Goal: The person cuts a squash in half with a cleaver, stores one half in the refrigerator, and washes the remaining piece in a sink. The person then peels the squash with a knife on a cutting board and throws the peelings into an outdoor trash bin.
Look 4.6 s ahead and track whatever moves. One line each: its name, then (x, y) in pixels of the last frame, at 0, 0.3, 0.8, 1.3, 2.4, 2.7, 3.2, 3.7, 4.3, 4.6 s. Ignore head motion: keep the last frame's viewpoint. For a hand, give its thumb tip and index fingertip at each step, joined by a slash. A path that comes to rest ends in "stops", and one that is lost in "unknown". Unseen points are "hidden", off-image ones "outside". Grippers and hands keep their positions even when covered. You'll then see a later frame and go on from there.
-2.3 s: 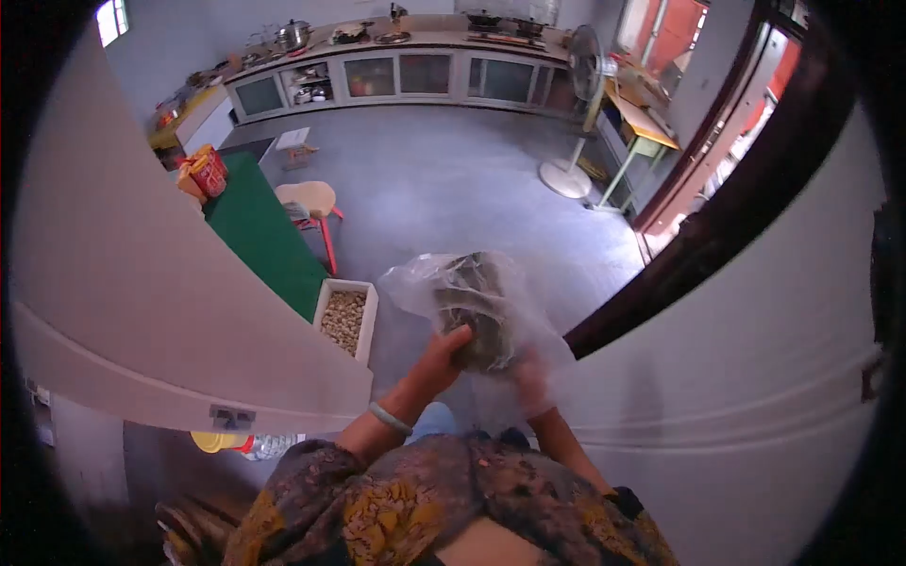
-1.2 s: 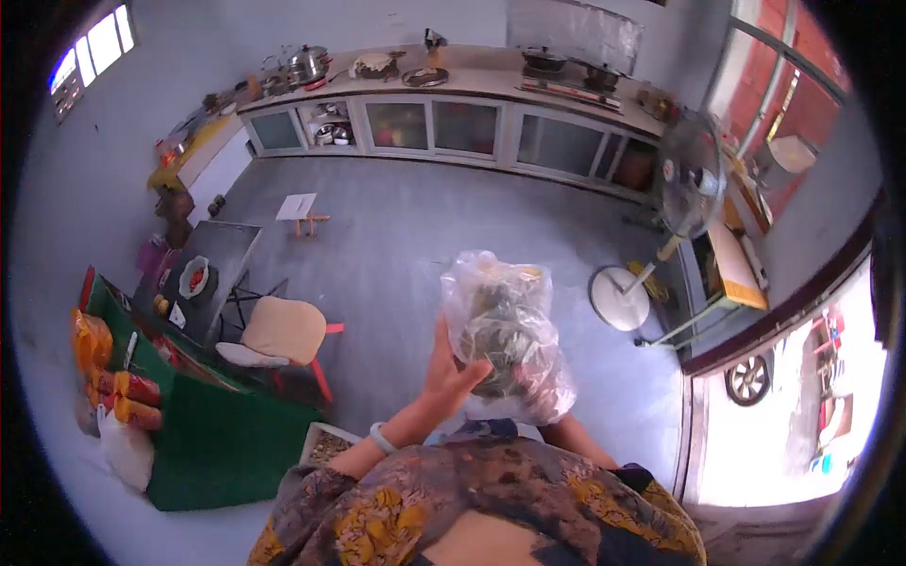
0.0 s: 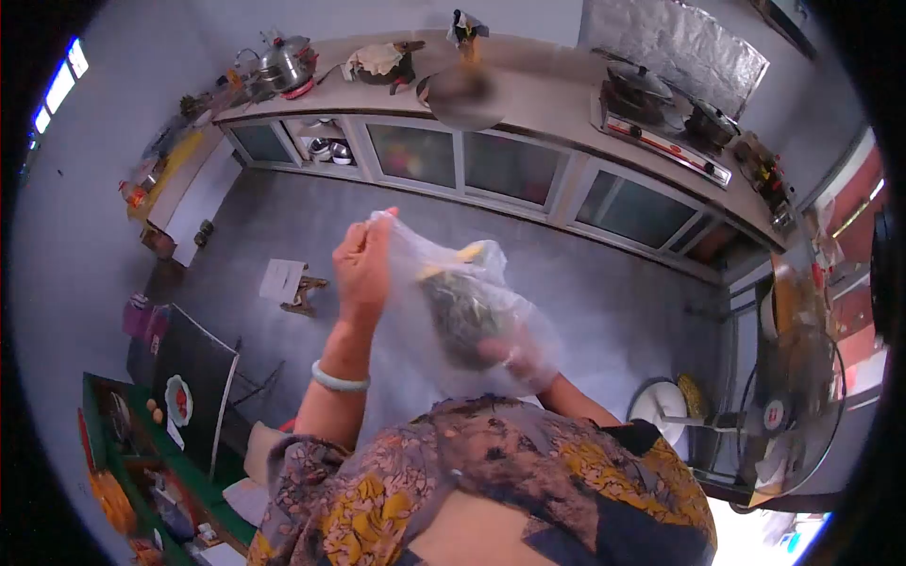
green striped squash with stem: (446, 337) (436, 224) (457, 122) (511, 87) (496, 66) (493, 66) (511, 58) (486, 70) (460, 76) (457, 78)
clear plastic bag: (464, 300) (432, 194) (453, 80) (514, 79) (537, 76) stops
cleaver with wooden handle: hidden hidden hidden (436, 82) (436, 82) (436, 82) (436, 82) (436, 87) (417, 86) (422, 78)
small beige rag: hidden hidden hidden (461, 61) (461, 64) (468, 74) (497, 72) (494, 74) stops
left hand: (382, 223)/(393, 216) (375, 119)/(386, 121) (437, 28)/(441, 35) (507, 43)/(507, 48) (457, 79)/(459, 69) (470, 86)/(473, 81) (497, 86)/(497, 80) (431, 94)/(423, 91) (414, 92)/(409, 96) (418, 84)/(414, 87)

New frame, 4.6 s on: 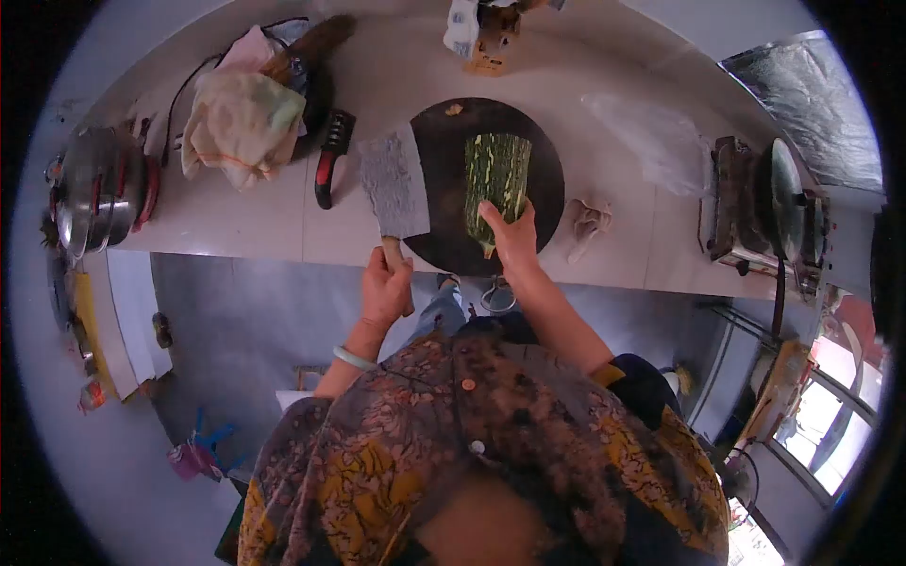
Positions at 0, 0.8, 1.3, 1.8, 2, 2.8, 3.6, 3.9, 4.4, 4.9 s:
green striped squash with stem: (495, 184) (513, 188) (518, 180) (487, 209) (486, 213) (500, 189) (493, 188) (493, 189) (486, 187) (492, 193)
cleaver with wooden handle: (395, 187) (609, 204) (644, 179) (605, 198) (594, 206) (531, 195) (508, 197) (502, 198) (494, 180) (489, 170)
left hand: (408, 259)/(399, 261) (592, 249)/(594, 263) (535, 219)/(469, 177) (469, 253)/(452, 193) (463, 258)/(454, 200) (490, 229)/(458, 168) (493, 224)/(461, 171) (492, 226)/(460, 173) (488, 224)/(449, 173) (493, 223)/(457, 177)
right hand: (484, 205)/(517, 197) (612, 240)/(567, 221) (639, 229)/(637, 234) (614, 249)/(614, 242) (606, 254)/(606, 244) (564, 239)/(563, 218) (547, 237)/(545, 215) (543, 240)/(540, 219) (532, 220)/(536, 217) (532, 218)/(537, 221)

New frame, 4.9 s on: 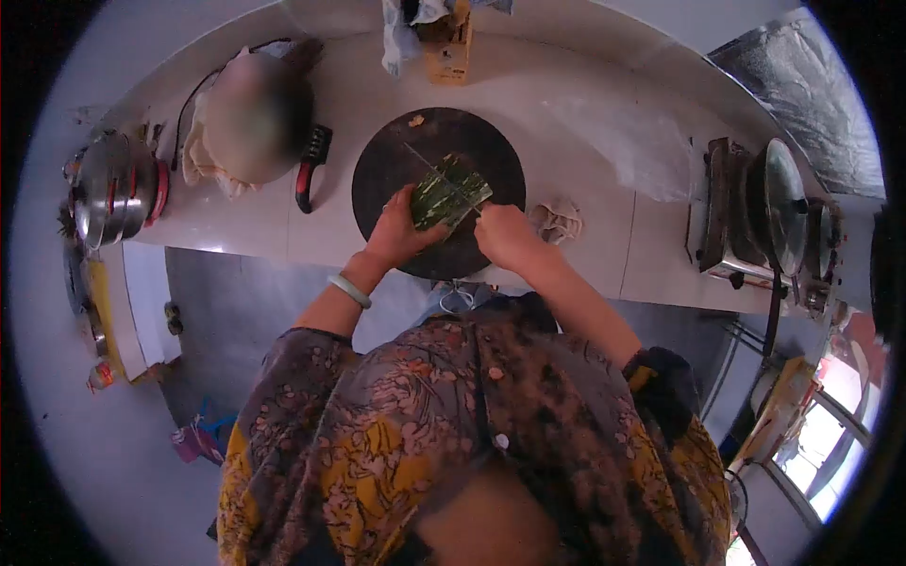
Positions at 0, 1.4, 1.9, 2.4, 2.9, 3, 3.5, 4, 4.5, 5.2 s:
green striped squash with stem: (439, 201) (421, 207) (421, 207) (435, 196) (427, 205) (426, 207) (421, 189) (412, 193) (402, 194) (392, 202)
cleaver with wooden handle: (442, 178) (444, 197) (444, 206) (439, 202) (430, 182) (431, 185) (431, 182) (488, 257) (507, 188) (487, 189)
left hand: (442, 229)/(412, 186) (418, 181)/(423, 175) (428, 213)/(455, 160) (433, 226)/(422, 160) (427, 241)/(397, 186) (427, 241)/(396, 185) (417, 222)/(394, 171) (417, 222)/(390, 178) (413, 222)/(378, 182) (401, 232)/(373, 193)
right hand: (478, 224)/(486, 227) (470, 232)/(482, 230) (465, 239)/(474, 238) (463, 235)/(477, 223) (454, 232)/(471, 226) (455, 230)/(472, 226) (464, 224)/(477, 222) (518, 310)/(529, 303) (501, 249)/(513, 234) (481, 244)/(491, 233)

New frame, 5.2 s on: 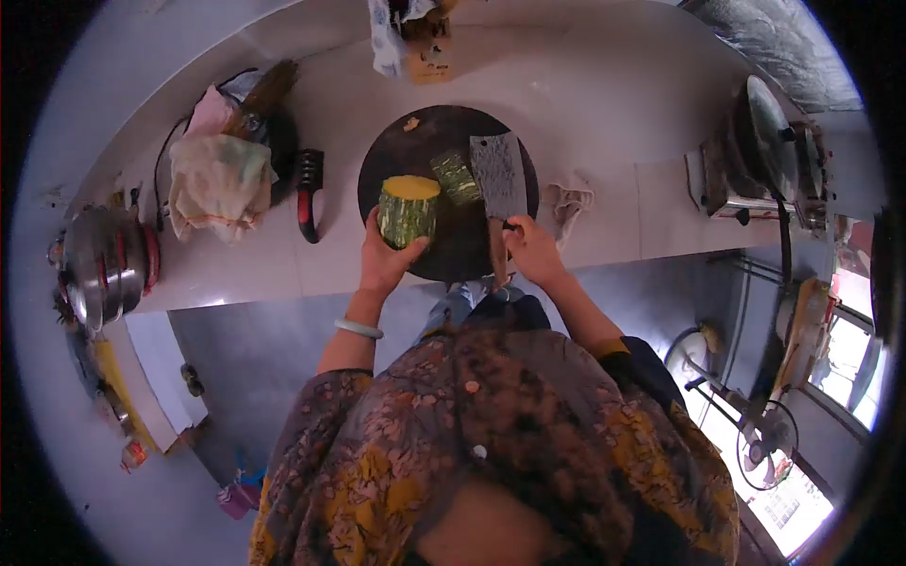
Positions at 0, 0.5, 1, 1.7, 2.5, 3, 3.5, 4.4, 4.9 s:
green striped squash with stem: (408, 212) (427, 243) (582, 220) (714, 227) (695, 216) (673, 193) (640, 175) (640, 152) (623, 139)
clear plastic bag: (602, 110) (602, 110) (602, 110) (623, 114) (632, 124) (676, 129) (702, 156) (638, 152) (624, 158)
left hand: (424, 240)/(383, 207) (431, 273)/(412, 238) (574, 244)/(554, 210) (614, 142)/(600, 145) (633, 178)/(631, 161) (663, 176)/(669, 164) (691, 222)/(700, 195) (611, 197)/(598, 176) (599, 208)/(574, 191)
right hand: (506, 235)/(511, 223) (485, 252)/(480, 234) (598, 250)/(581, 212) (735, 238)/(702, 223) (712, 222)/(684, 213) (683, 186)/(658, 184) (648, 193)/(632, 185) (635, 152)/(635, 145) (631, 167)/(637, 150)

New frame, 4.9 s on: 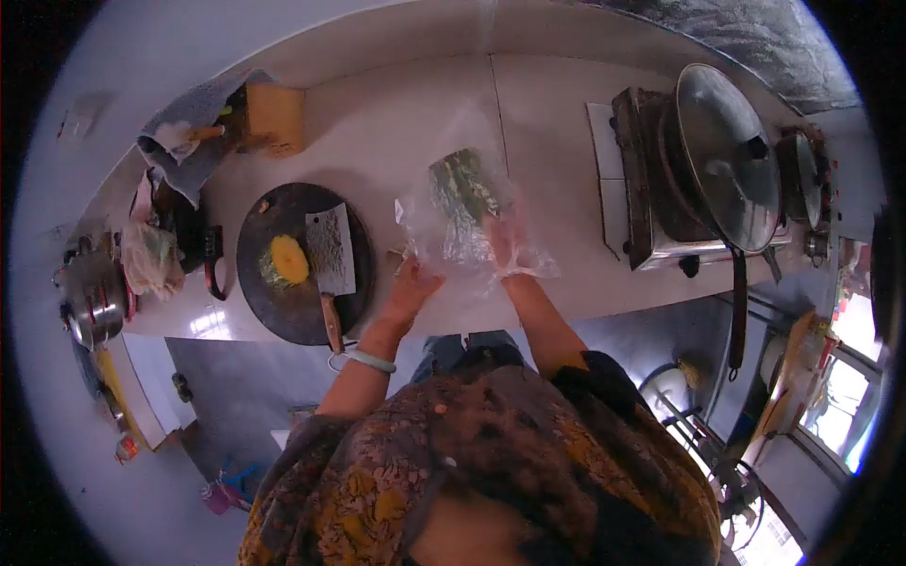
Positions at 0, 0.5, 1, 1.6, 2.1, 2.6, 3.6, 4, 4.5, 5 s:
green striped squash with stem: (466, 192) (462, 191) (464, 187) (465, 182) (466, 191) (524, 314) outside outside outside outside
clear plastic bag: (471, 215) (466, 206) (468, 209) (473, 170) (482, 170) (569, 337) outside outside outside outside
left hand: (440, 277)/(424, 255) (473, 239)/(424, 215) (454, 203)/(440, 208) (444, 191)/(464, 183) (414, 209)/(457, 180) (477, 309)/(522, 299) outside outside outside outside
right hand: (482, 225)/(500, 200) (532, 270)/(536, 244) (473, 209)/(484, 200) (466, 231)/(491, 192) (503, 296)/(530, 238) (486, 384)/(498, 347) outside outside outside outside

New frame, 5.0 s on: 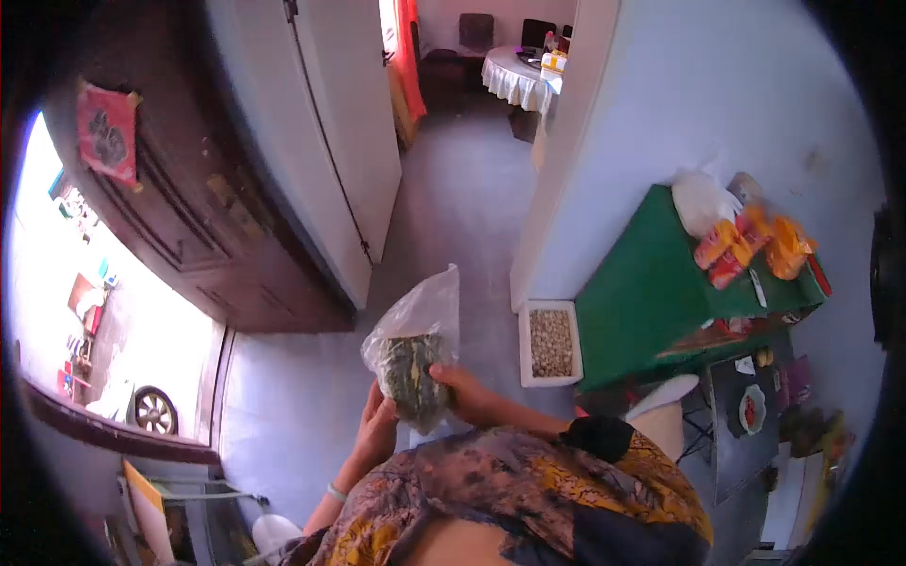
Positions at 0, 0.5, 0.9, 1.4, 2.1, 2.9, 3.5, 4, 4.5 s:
green striped squash with stem: (416, 376) (463, 170) (455, 105) (503, 71) (581, 73) (650, 92) (684, 98) (702, 100) (692, 88)
clear plastic bag: (416, 351) (469, 162) (459, 99) (512, 70) (588, 73) (655, 93) (686, 99) (702, 100) (691, 87)
left hand: (392, 395)/(390, 371) (448, 175)/(453, 172) (450, 107)/(456, 111) (494, 66)/(500, 75) (575, 67)/(580, 75) (644, 85)/(648, 95) (679, 94)/(682, 101) (698, 97)/(699, 103) (692, 86)/(690, 90)
right hand: (433, 368)/(411, 366) (475, 163)/(465, 169) (462, 99)/(458, 108) (505, 69)/(511, 76) (584, 72)/(585, 80) (669, 98)/(677, 100) (692, 102)/(696, 103) (702, 99)/(706, 104) (694, 90)/(695, 93)

